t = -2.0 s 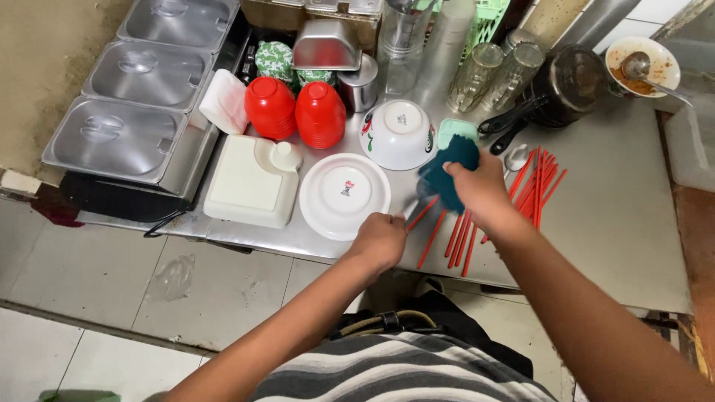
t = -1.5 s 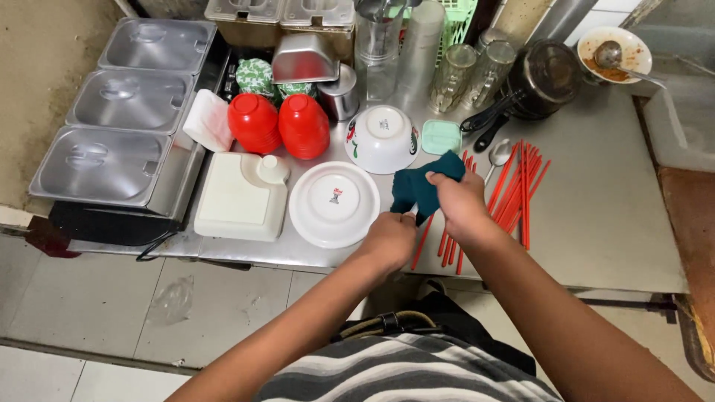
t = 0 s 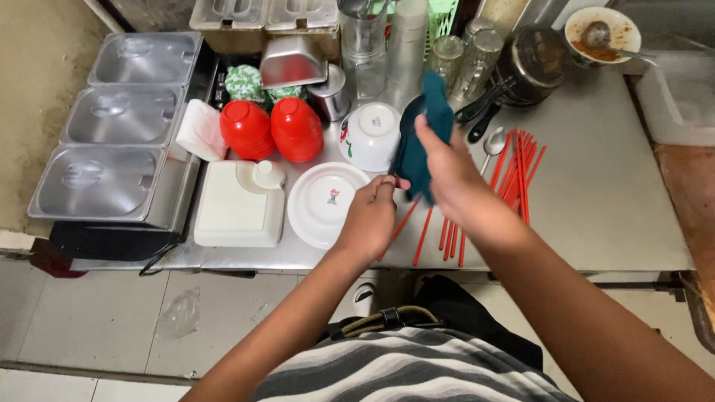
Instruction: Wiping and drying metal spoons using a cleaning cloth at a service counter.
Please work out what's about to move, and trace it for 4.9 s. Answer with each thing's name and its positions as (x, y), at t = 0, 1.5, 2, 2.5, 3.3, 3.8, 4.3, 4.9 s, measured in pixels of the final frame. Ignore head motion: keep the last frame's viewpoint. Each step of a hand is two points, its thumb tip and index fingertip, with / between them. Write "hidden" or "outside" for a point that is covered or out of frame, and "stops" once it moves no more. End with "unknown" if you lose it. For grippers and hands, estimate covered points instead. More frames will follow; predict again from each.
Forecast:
dark teal cloth: (423, 134) (523, 226) (509, 107) (483, 172) (490, 158) (478, 187) (511, 219) (468, 222)
metal spoon: (395, 162) (483, 200) (467, 163) (465, 163) (463, 162) (451, 187) (451, 179) (425, 164)
left hand: (390, 181)/(408, 190) (483, 194)/(471, 203) (443, 182)/(446, 184) (456, 177)/(465, 178) (452, 152)/(451, 182) (456, 162)/(454, 186) (414, 133)/(424, 158) (414, 153)/(418, 153)
right hand: (424, 118)/(417, 114) (501, 206)/(482, 208) (512, 141)/(519, 113) (504, 201)/(484, 157) (513, 180)/(496, 142) (482, 190)/(473, 188) (475, 212)/(464, 212) (453, 191)/(445, 201)

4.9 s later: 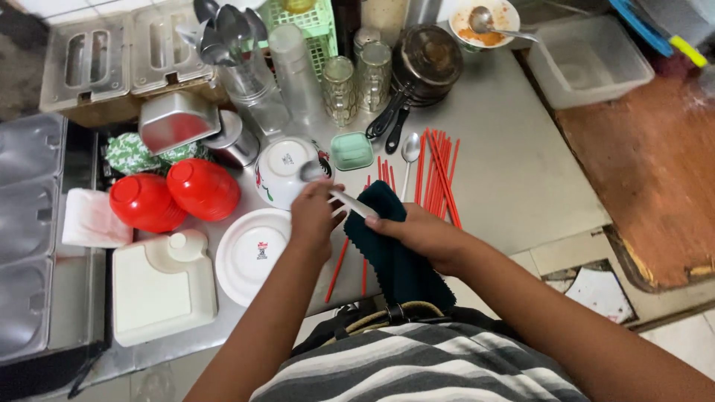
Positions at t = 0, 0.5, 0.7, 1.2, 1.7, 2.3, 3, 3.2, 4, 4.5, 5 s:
dark teal cloth: (393, 248) (346, 204) (339, 202) (330, 220) (339, 235) (374, 252) (386, 210) (380, 201) (389, 188) (392, 193) (395, 180)
metal spoon: (338, 194) hidden hidden hidden (336, 258) (354, 277) (309, 219) (333, 206) (362, 193) (368, 188) (390, 198)
left hand: (327, 183)/(332, 180) (346, 227)/(352, 235) (331, 233)/(338, 255) (335, 248)/(348, 264) (334, 266)/(333, 296) (348, 285)/(332, 299) (309, 237)/(321, 249) (330, 222)/(341, 236) (362, 202)/(371, 228) (369, 199)/(376, 228) (388, 210)/(392, 242)
right hand: (369, 222)/(367, 229) (354, 204)/(356, 172) (339, 233)/(345, 199) (331, 219)/(332, 230) (335, 220)/(323, 226) (374, 238)/(359, 234) (414, 179)/(365, 194) (387, 199)/(363, 193) (391, 144)/(366, 159) (390, 150)/(371, 164) (402, 143)/(380, 153)

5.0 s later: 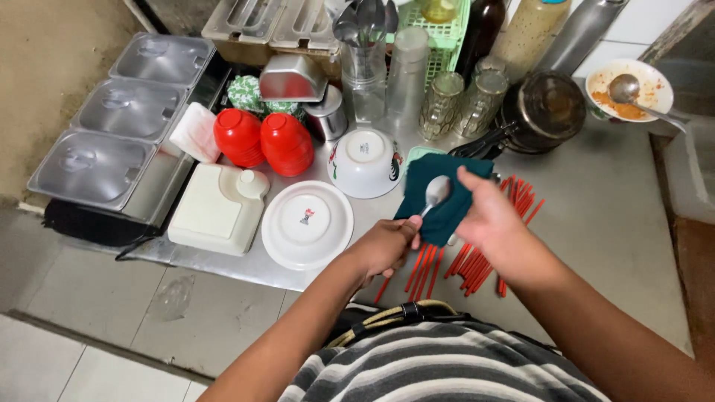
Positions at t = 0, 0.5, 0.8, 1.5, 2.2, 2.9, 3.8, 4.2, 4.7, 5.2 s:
dark teal cloth: (442, 197) (419, 160) (408, 187) (455, 179) (420, 199) (441, 262) (477, 172) (408, 205) (426, 202) (423, 212)
metal spoon: (428, 208) (404, 195) (402, 214) (411, 189) (420, 191) (409, 243) (442, 222) hidden hidden hidden
left hand: (421, 218)/(413, 250) (398, 211)/(405, 229) (397, 219)/(401, 228) (393, 211)/(401, 220) (408, 209)/(406, 246) (414, 222)/(409, 240) (421, 245)/(422, 257) (396, 232)/(400, 239) (401, 225)/(411, 234) (403, 227)/(401, 242)
right hand: (463, 163)/(439, 165) (428, 191)/(427, 165) (432, 211)/(424, 175) (460, 166)/(449, 163) (419, 185)/(417, 177) (413, 247)/(420, 251) (465, 167)/(473, 170) (438, 240)/(410, 204) (460, 228)/(440, 184) (449, 244)/(423, 206)

